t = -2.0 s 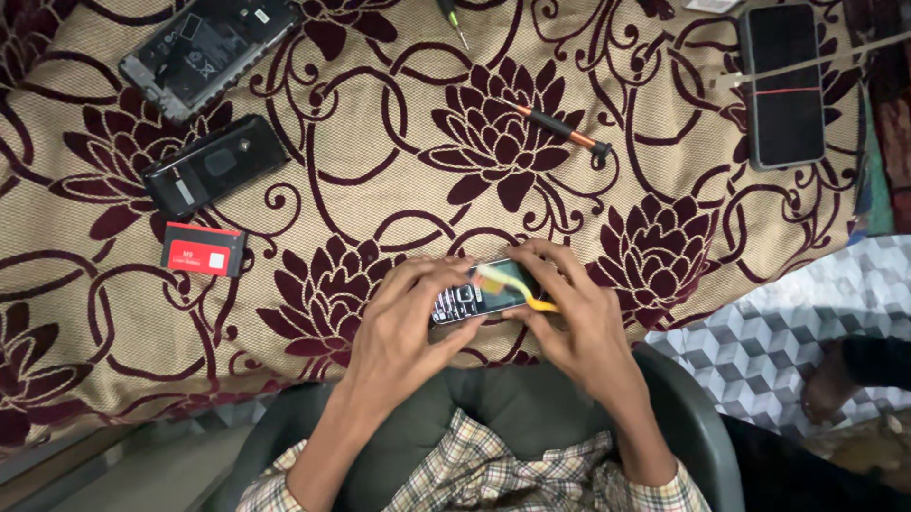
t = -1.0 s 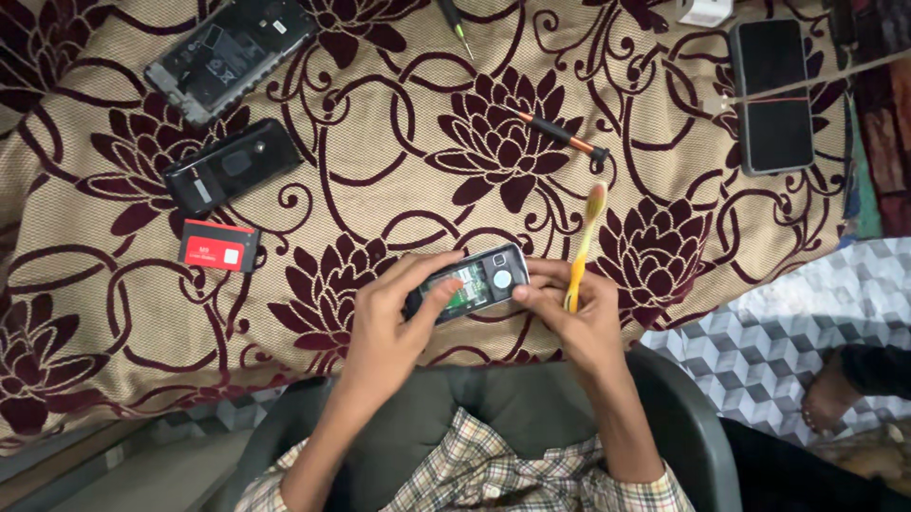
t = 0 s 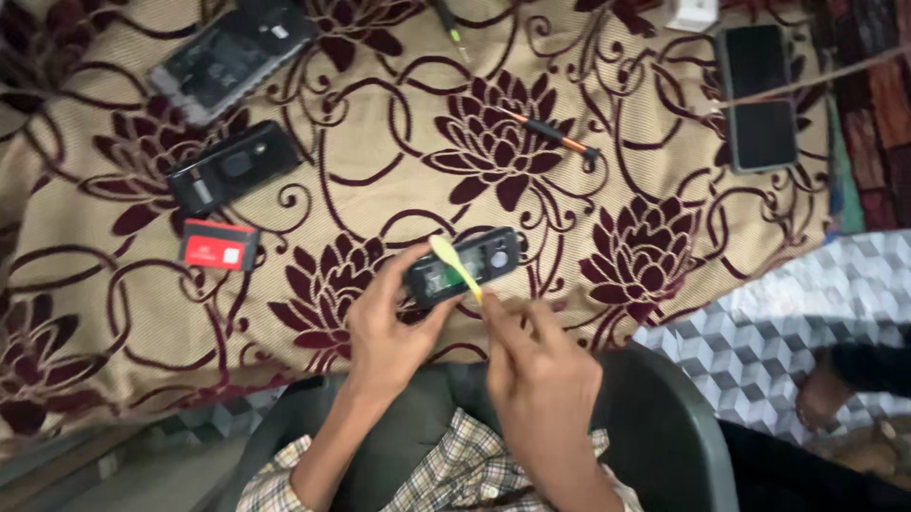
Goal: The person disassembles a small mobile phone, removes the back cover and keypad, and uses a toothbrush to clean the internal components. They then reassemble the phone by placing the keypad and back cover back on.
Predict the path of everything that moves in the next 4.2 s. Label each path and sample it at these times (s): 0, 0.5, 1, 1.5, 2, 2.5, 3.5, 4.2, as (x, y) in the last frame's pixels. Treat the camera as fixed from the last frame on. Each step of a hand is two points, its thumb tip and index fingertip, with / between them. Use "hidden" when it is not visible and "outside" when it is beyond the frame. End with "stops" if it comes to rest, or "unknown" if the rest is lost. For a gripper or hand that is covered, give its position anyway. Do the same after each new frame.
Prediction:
yellow toothbrush: (475, 292) (528, 283) (514, 293) (552, 276) (508, 283) (558, 254) (471, 328) (531, 269)
small black phone body: (463, 267) (462, 264) (469, 274) (464, 274) (467, 275) (480, 281) (471, 258) (477, 267)
phone circuit board with screen: (450, 273) (450, 270) (455, 277) (453, 278) (459, 285) (468, 286) (464, 267) (467, 276)
left hand: (458, 294)/(430, 245) (451, 301)/(424, 229) (449, 299)/(438, 241) (444, 296)/(438, 253) (463, 307)/(445, 255) (469, 316)/(437, 236) (465, 304)/(437, 263) (469, 303)/(443, 260)
right hand: (513, 322)/(495, 283) (540, 315)/(523, 289) (552, 304)/(522, 289) (571, 296)/(547, 270) (530, 320)/(524, 288) (587, 270)/(560, 253) (501, 367)/(482, 331) (549, 290)/(529, 272)

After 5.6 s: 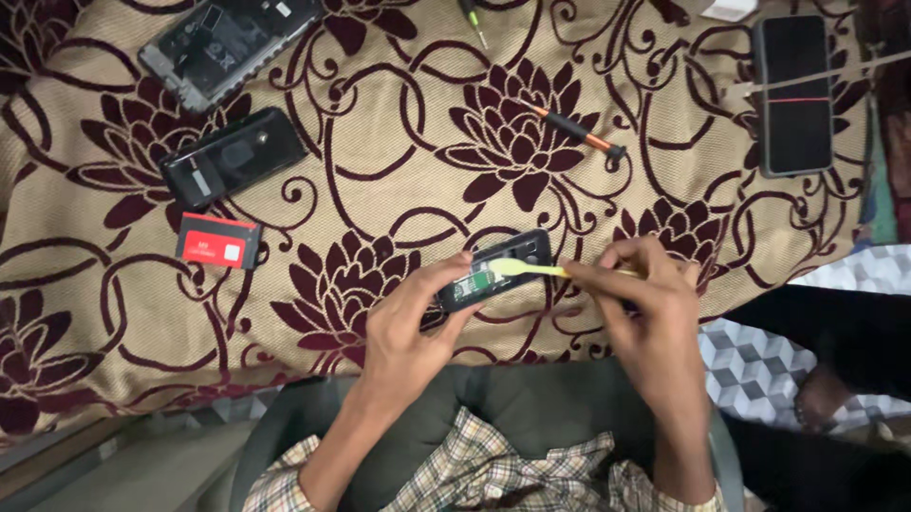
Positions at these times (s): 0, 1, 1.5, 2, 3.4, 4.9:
yellow toothbrush: (567, 272) (621, 284) (586, 290) (513, 258) (546, 300) (531, 277)
small black phone body: (492, 272) (475, 239) (431, 211) (442, 217) (460, 245) (473, 289)
phone circuit board with screen: (480, 280) (442, 239) (424, 219) hidden (462, 254) (487, 290)
left hand: (480, 299)/(462, 263) (444, 289)/(471, 234) (396, 230)/(383, 192) (409, 238)/(407, 204) (446, 281)/(419, 248) (444, 326)/(403, 286)
right hand: (595, 294)/(579, 265) (627, 295)/(629, 270) (595, 302)/(591, 276) (541, 284)/(528, 253) (556, 341)/(551, 298) (514, 324)/(541, 275)

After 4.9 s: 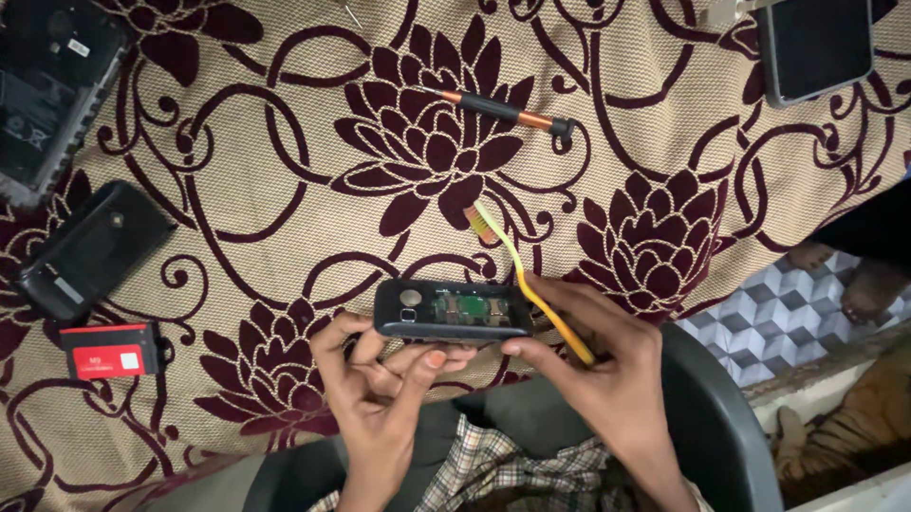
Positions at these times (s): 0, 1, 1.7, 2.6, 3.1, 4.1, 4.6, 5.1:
yellow toothbrush: (522, 282) (598, 324) (497, 440) (491, 432) (495, 449) (585, 207) (471, 235) (471, 235)
small black phone body: (453, 309) (489, 401) (493, 503) outside outside (423, 299) (427, 283) (422, 251)
phone front cover frame: hidden hidden hidden hidden hidden hidden (426, 281) (420, 248)
phone keypad: hidden hidden hidden hidden hidden hidden (463, 278) (459, 228)
phone circuit board with screen: (470, 307) hidden (513, 490) outside outside (429, 280) hidden hidden
left hand: (427, 358)/(369, 322) (466, 441)/(447, 396) (464, 496)/(443, 420) (450, 498)/(440, 462) outside/(442, 484) (433, 336)/(373, 303) (396, 323)/(359, 295) (374, 261)/(342, 253)
right hand: (508, 346)/(535, 276) (579, 376)/(606, 319) (516, 463)/(517, 430) (525, 489)/(519, 462) (534, 503)/(530, 493) (595, 225)/(601, 189) (496, 247)/(496, 220) (462, 227)/(485, 187)

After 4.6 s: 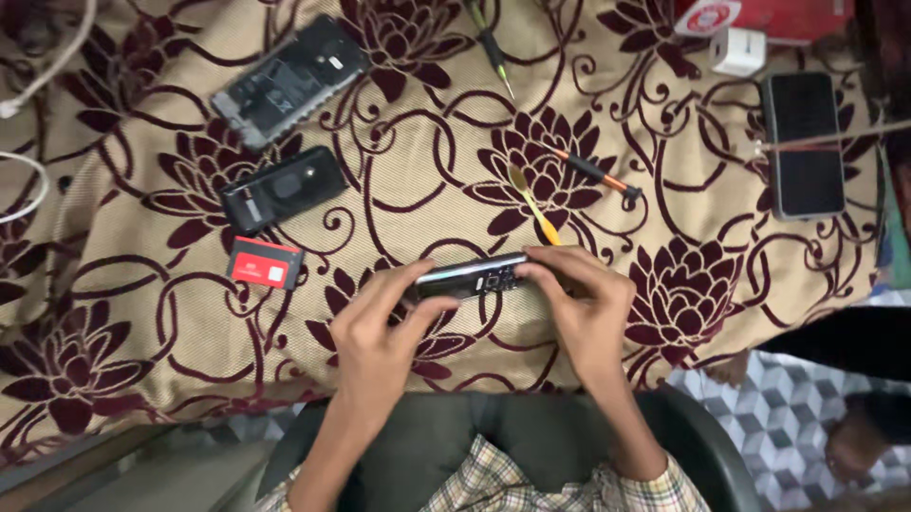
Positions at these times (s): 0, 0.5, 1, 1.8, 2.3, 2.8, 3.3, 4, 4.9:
small black phone body: (473, 277) (470, 261) (457, 257) (445, 263) (443, 255) (479, 253) (486, 251) (473, 260) (478, 242)
phone front cover frame: (473, 276) (469, 260) (448, 261) (435, 264) (436, 258) (472, 259) (479, 255) (457, 275) (523, 248)
phone keypad: (500, 279) (502, 248) hidden hidden hidden (502, 261) (511, 262) (499, 270) (530, 270)
left hand: (447, 296)/(429, 267) (438, 256)/(416, 247) (472, 302)/(422, 211) (448, 289)/(412, 221) (452, 285)/(421, 235) (467, 255)/(466, 215) (469, 251)/(472, 220) (469, 262)/(453, 191) (465, 263)/(446, 187)
right hand: (524, 269)/(528, 250) (501, 254)/(523, 228) (472, 278)/(454, 229) (457, 265)/(438, 240) (457, 261)/(448, 236) (476, 239)/(445, 213) (495, 228)/(448, 214) (484, 236)/(434, 237) (602, 221)/(549, 214)

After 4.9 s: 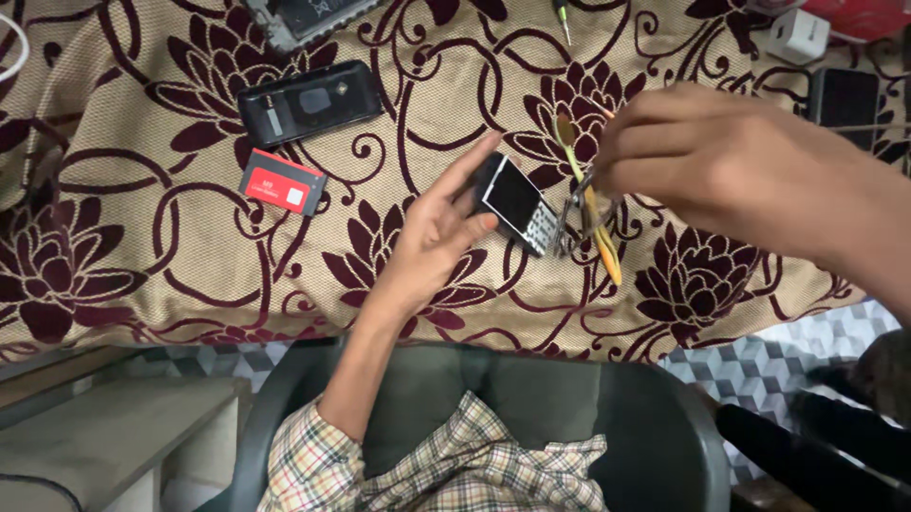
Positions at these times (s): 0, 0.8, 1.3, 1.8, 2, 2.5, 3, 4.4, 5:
small black phone body: (515, 205) (490, 211) (474, 214) (456, 222) (439, 233) (460, 227) (457, 224) (487, 200) (487, 200)
phone front cover frame: (581, 210) (633, 233) (691, 192) (712, 159) stops
phone keypad: (574, 239) (574, 249) (558, 250) stops
phone circuit board with screen: (518, 205) (498, 209) (481, 212) (468, 215) (451, 221) (482, 166) (497, 172) (532, 328) (540, 337)
left hand: (497, 225)/(491, 140) (465, 250)/(466, 171) (448, 252)/(440, 187) (455, 255)/(442, 187) (457, 263)/(414, 169) (456, 255)/(411, 165) (461, 226)/(423, 160) (503, 320)/(487, 259) (499, 320)/(491, 274)
right hand: (658, 199)/(608, 183) (700, 239)/(692, 229) (753, 219)/(751, 211) (503, 271)/(503, 196) (459, 250)/(430, 174) (482, 182)/(475, 110) (506, 130)/(483, 134) (584, 329)/(537, 278) (587, 334)/(536, 292)

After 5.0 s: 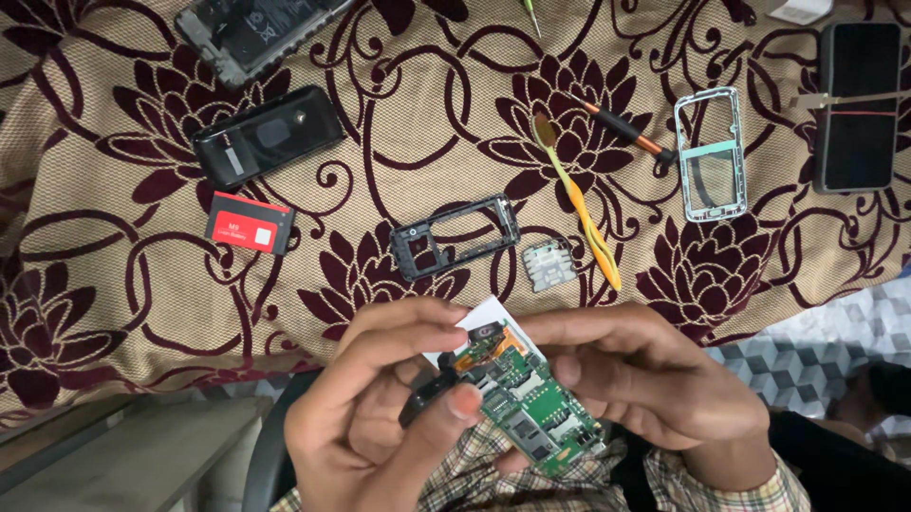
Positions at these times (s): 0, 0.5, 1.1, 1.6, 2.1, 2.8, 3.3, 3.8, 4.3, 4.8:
small black phone body: (454, 238) (454, 238) (454, 238) (454, 238) (454, 238) (434, 242) (433, 245) (440, 245) (449, 240) (456, 234)
phone circuit board with screen: (522, 395) (521, 385) (509, 357) (523, 316) (538, 143) (455, 208) (449, 212) (460, 208) (457, 228) (461, 226)
left hand: (469, 391)/(456, 339) (448, 392)/(431, 343) (432, 369)/(414, 334) (409, 325)/(390, 256) (436, 277)/(382, 191) (431, 257)/(395, 198) (435, 255)/(394, 212) (439, 250)/(393, 203) (446, 280)/(405, 206) (447, 278)/(416, 210)
right hand: (579, 374)/(520, 330) (577, 367)/(515, 314) (554, 340)/(493, 300) (559, 312)/(513, 273) (552, 181)/(548, 112) (472, 241)/(429, 184) (471, 243)/(420, 192) (477, 246)/(438, 167) (469, 256)/(430, 203) (515, 240)/(490, 192)

